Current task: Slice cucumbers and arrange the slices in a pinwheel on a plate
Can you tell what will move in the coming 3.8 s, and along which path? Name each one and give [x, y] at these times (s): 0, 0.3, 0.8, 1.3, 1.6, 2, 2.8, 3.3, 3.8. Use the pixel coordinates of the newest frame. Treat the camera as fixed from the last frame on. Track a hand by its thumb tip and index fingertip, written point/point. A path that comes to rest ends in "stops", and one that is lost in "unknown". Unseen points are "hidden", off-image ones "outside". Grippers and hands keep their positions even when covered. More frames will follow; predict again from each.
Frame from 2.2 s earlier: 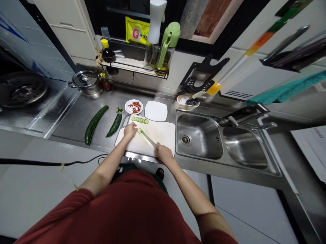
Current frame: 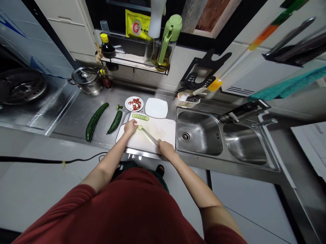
kitchen knife: [152, 138] [150, 136] [150, 136] [153, 140] [154, 142] [159, 139] stops
cucumber slice: [140, 127] [140, 127] [140, 127] [140, 127] [140, 127] [140, 128] [138, 123] [135, 121] hidden
left hand: [138, 126]/[136, 124] [137, 126]/[137, 124] [137, 126]/[137, 124] [137, 125]/[137, 124] [138, 127]/[138, 125] [139, 127]/[138, 125] [136, 123]/[136, 123] [131, 120]/[132, 120] [144, 120]/[145, 117]

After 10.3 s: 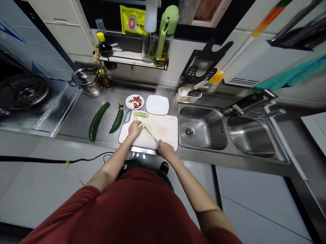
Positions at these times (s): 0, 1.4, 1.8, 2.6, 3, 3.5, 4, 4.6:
kitchen knife: [153, 138] [162, 135] [162, 134] [162, 134] [163, 134] [161, 134] [157, 139] [155, 139]
cucumber slice: [144, 126] [135, 120] stops
cucumber slice: [146, 116] [146, 116] [146, 116] [146, 115] [147, 118] [146, 127] stops
left hand: [141, 126]/[141, 123] [133, 121]/[133, 120] [134, 120]/[133, 117] [146, 117]/[147, 114] [144, 117]/[146, 116] [144, 126]/[144, 125] [142, 126]/[143, 125] [141, 126]/[143, 124]
right hand: [161, 146]/[159, 145] [164, 142]/[166, 143] [164, 142]/[166, 143] [165, 142]/[165, 143] [165, 142]/[165, 143] [164, 142]/[165, 143] [161, 147]/[162, 147] [161, 148]/[161, 147]

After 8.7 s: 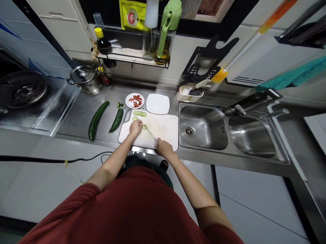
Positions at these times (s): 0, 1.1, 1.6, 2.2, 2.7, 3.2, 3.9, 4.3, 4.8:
kitchen knife: [153, 137] [160, 138] [164, 135] [163, 134] [163, 134] [163, 133] [163, 134] [163, 133] [160, 134]
cucumber slice: [145, 127] [145, 127] [144, 126] [135, 122] [135, 121] hidden hidden hidden [134, 121]
cucumber slice: [144, 115] [144, 115] [144, 115] [144, 115] [144, 115] [144, 115] [144, 114] [147, 120] [147, 125]
left hand: [142, 125]/[142, 124] [144, 127]/[144, 125] [142, 127]/[142, 127] [133, 122]/[133, 121] [132, 122]/[132, 121] [137, 119]/[138, 118] [144, 116]/[144, 113] [145, 120]/[145, 118] [144, 124]/[145, 122]
right hand: [160, 145]/[158, 143] [163, 147]/[164, 147] [166, 143]/[168, 143] stops

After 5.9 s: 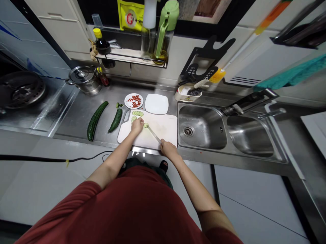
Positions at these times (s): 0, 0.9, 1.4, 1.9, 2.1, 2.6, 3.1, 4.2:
cucumber slice: [146, 125] [146, 125] [146, 125] [146, 125] [146, 125] [146, 125] [146, 125] [133, 124]
left hand: [143, 123]/[143, 122] [143, 123]/[143, 122] [143, 123]/[143, 122] [143, 123]/[143, 122] [143, 123]/[143, 122] [143, 123]/[143, 122] [144, 125]/[145, 123] [131, 124]/[132, 123]

